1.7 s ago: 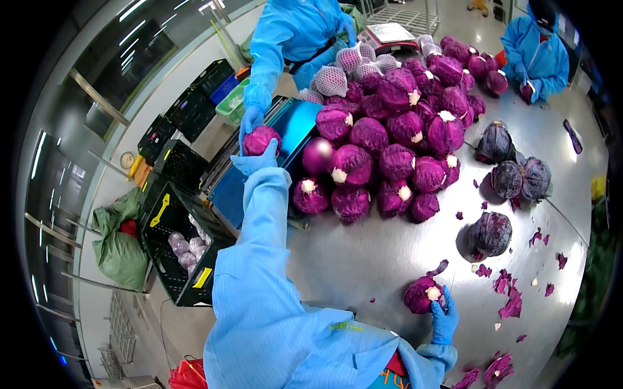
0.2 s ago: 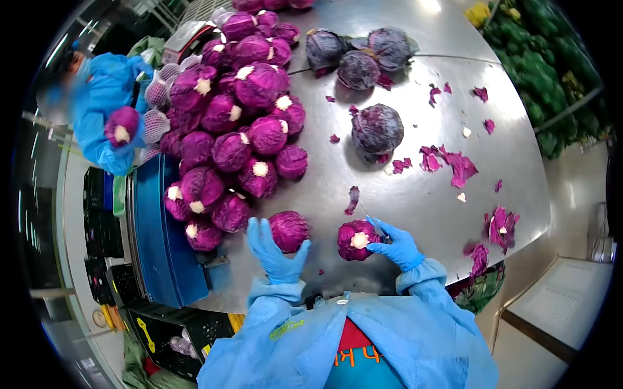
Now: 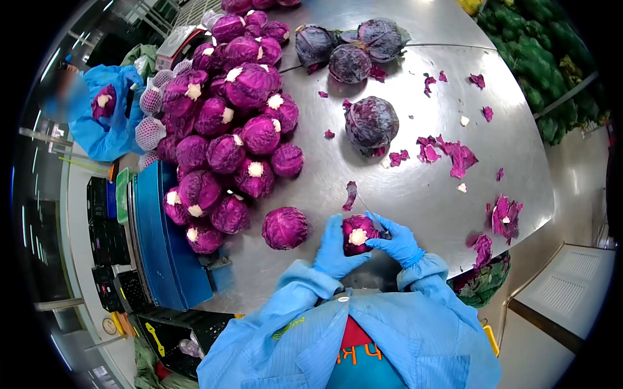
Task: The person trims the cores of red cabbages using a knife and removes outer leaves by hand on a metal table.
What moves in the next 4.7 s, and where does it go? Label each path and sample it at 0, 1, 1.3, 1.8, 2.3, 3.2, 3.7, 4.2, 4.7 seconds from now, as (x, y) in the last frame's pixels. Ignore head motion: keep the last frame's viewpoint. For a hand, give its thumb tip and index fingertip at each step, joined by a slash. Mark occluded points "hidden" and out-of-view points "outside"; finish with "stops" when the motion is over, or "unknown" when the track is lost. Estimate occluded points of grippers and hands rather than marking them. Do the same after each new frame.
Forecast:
red cabbage with white stem: (358, 235) (356, 228) (354, 232) (378, 233) (379, 234) (378, 230) (381, 233) (386, 233) (377, 233)
curved knife: (375, 221) (391, 228) (402, 231) (392, 244) (389, 243) (387, 229) (403, 232) hidden hidden
left hand: (364, 251)/(338, 216) (362, 227)/(357, 213) (328, 217)/(372, 218) (391, 250)/(360, 208) (390, 251)/(365, 209) (391, 244)/(365, 211) (392, 251)/(372, 211) (396, 251)/(383, 216) (394, 246)/(391, 214)
right hand: (367, 242)/(371, 214) (400, 226)/(394, 236) (407, 229)/(397, 240) (393, 253)/(397, 257) (392, 250)/(393, 252) (387, 239)/(395, 245) (391, 239)/(394, 217) (392, 238)/(392, 225) (395, 235)/(397, 224)

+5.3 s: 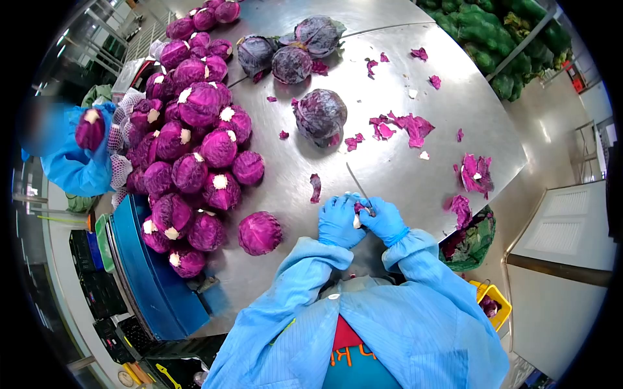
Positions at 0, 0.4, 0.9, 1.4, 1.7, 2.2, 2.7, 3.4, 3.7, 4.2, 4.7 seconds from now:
red cabbage with white stem: (352, 215) (332, 232) (323, 237) (328, 235) (325, 243) (326, 232) (327, 233) (332, 239) (334, 243) (332, 245) (340, 259)
curved knife: (365, 197) (457, 157) (346, 214) (353, 218) (355, 213) (359, 204) (342, 210) (353, 201) (354, 231) (369, 206) (349, 225)
left hand: (364, 225)/(356, 198) (349, 243)/(336, 209) (331, 246)/(315, 223) (332, 253)/(322, 213) (319, 261)/(321, 218) (327, 252)/(323, 205) (329, 251)/(321, 211) (325, 247)/(337, 221) (322, 242)/(341, 227) (323, 250)/(343, 230) (330, 272)/(353, 238)
right hand: (362, 209)/(369, 208) (445, 171)/(452, 160) (335, 232)/(335, 224) (346, 229)/(342, 212) (364, 225)/(358, 213) (348, 225)/(349, 216) (347, 226)/(343, 212) (350, 231)/(343, 214) (353, 229)/(346, 213) (357, 217)/(353, 198) (359, 216)/(355, 203)

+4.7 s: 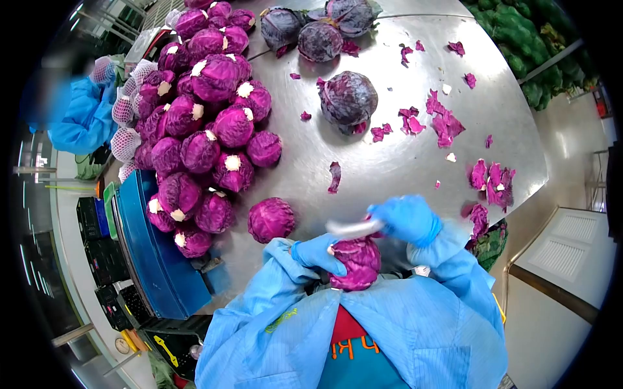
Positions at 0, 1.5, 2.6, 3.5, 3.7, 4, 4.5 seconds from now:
red cabbage with white stem: (354, 263) (348, 234) (339, 228) (351, 219) (354, 222) (356, 222) (352, 215)
curved knife: (368, 228) (440, 181) (376, 226) (373, 233) (378, 237) (377, 235) (398, 222)
left hand: (343, 276)/(370, 240) (338, 239)/(356, 207) (319, 212)/(348, 207) (343, 219)/(351, 204) (349, 220)/(357, 205) (351, 222)/(358, 206) (345, 207)/(352, 199)
right hand: (380, 220)/(378, 205) (427, 182)/(428, 168) (377, 247)/(379, 238) (371, 236)/(362, 218) (374, 238)/(366, 224) (375, 239)/(364, 223) (398, 219)/(399, 213)

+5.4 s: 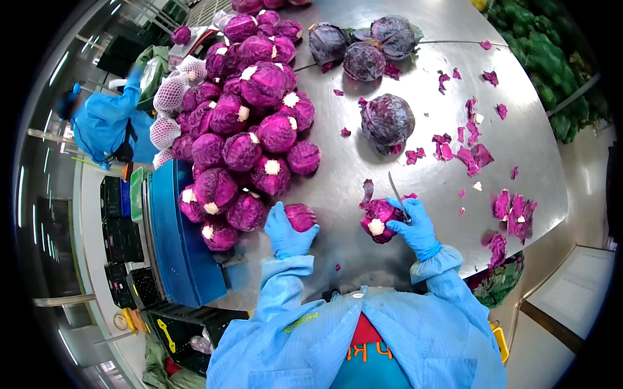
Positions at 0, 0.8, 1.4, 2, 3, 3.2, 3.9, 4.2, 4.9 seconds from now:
red cabbage with white stem: (382, 220) (378, 220) (381, 214) (388, 205) (387, 237) (387, 235) stops
curved knife: (401, 202) (398, 216) (396, 226) (402, 215) (399, 236) (398, 240) (396, 224) (403, 228) (396, 212)
torn purple cabbage leaf: hidden (421, 208) (454, 206) stops
left hand: (313, 228)/(276, 203) (388, 239)/(383, 199) (393, 229)/(376, 200) (408, 219)/(380, 198) (396, 250)/(381, 226) (398, 248)/(382, 227) (401, 247)/(384, 223) (402, 245)/(380, 219) (398, 250)/(385, 212)
right hand: (388, 224)/(393, 200) (437, 193)/(441, 191) (401, 237)/(405, 241) (404, 223)/(414, 227) (425, 224)/(423, 238) (400, 247)/(408, 252) (403, 232)/(410, 243) (403, 230)/(405, 237) (400, 227)/(398, 214)

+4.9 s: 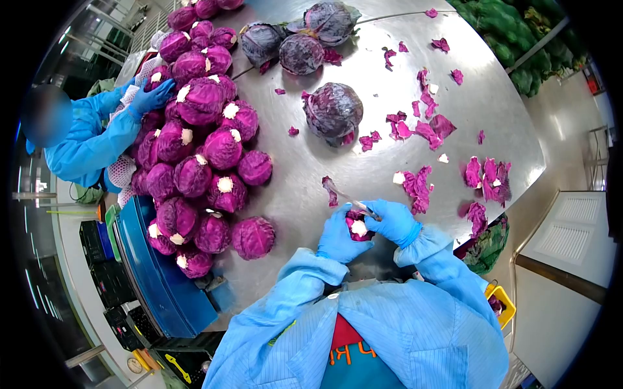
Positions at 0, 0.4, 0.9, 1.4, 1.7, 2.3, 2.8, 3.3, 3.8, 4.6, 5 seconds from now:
red cabbage with white stem: (357, 227) (347, 241) (356, 229) (363, 224) (355, 230) (344, 221) (346, 231) (354, 230) (363, 235) stops
curved knife: (358, 205) (448, 164) (374, 218) (379, 200) (396, 168) (349, 200) (369, 186) (365, 206) (360, 197) (372, 215) (371, 216)
torn purple cabbage leaf: (419, 189) (446, 168) (450, 163) stops
left hand: (369, 242)/(348, 207) (359, 261)/(343, 218) (368, 243)/(352, 203) (380, 234)/(367, 204) (370, 243)/(364, 212) (356, 232)/(331, 205) (357, 247)/(343, 204) (369, 246)/(345, 200) (376, 245)/(363, 205) (377, 246)/(351, 212) (377, 246)/(355, 213)
right hand: (366, 220)/(362, 206) (441, 177)/(448, 159) (361, 225)/(368, 212) (366, 200)/(369, 198) (377, 176)/(380, 156) (353, 214)/(348, 202) (369, 194)/(367, 197) (360, 228)/(354, 211) (365, 213)/(370, 207) (364, 222)/(369, 219) (366, 222)/(371, 216)

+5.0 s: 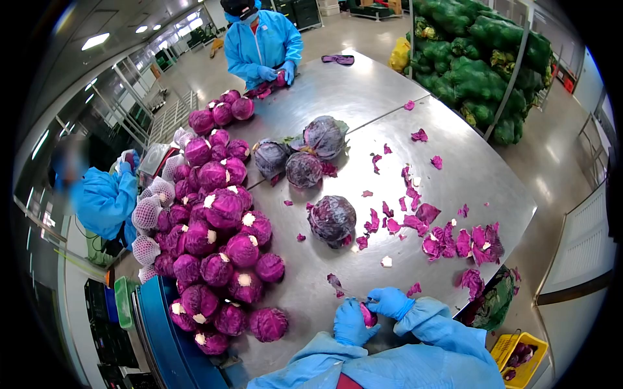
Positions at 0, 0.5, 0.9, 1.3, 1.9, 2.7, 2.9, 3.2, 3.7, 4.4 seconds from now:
red cabbage with white stem: (363, 316) (365, 319) (369, 318) (352, 320) (341, 323) (347, 320) (347, 319) (349, 315) (351, 319) (344, 326)
curved knife: (370, 301) (378, 299) (421, 284) (403, 287) (366, 310) (371, 292) (359, 302) (356, 303) (374, 285) (398, 274)
left hand: (377, 325)/(355, 300) (376, 329)/(364, 302) (381, 328)/(365, 302) (365, 332)/(347, 306) (350, 337)/(329, 309) (358, 334)/(339, 307) (357, 330)/(341, 305) (358, 326)/(355, 311) (360, 330)/(343, 304) (352, 342)/(338, 310)
right hand: (365, 306)/(370, 301) (374, 308)/(381, 308) (405, 284)/(409, 289) (394, 287)/(397, 286) (354, 323)/(353, 309) (365, 305)/(368, 298) (356, 318)/(354, 304) (360, 317)/(354, 302) (370, 299)/(372, 291) (384, 284)/(390, 271)

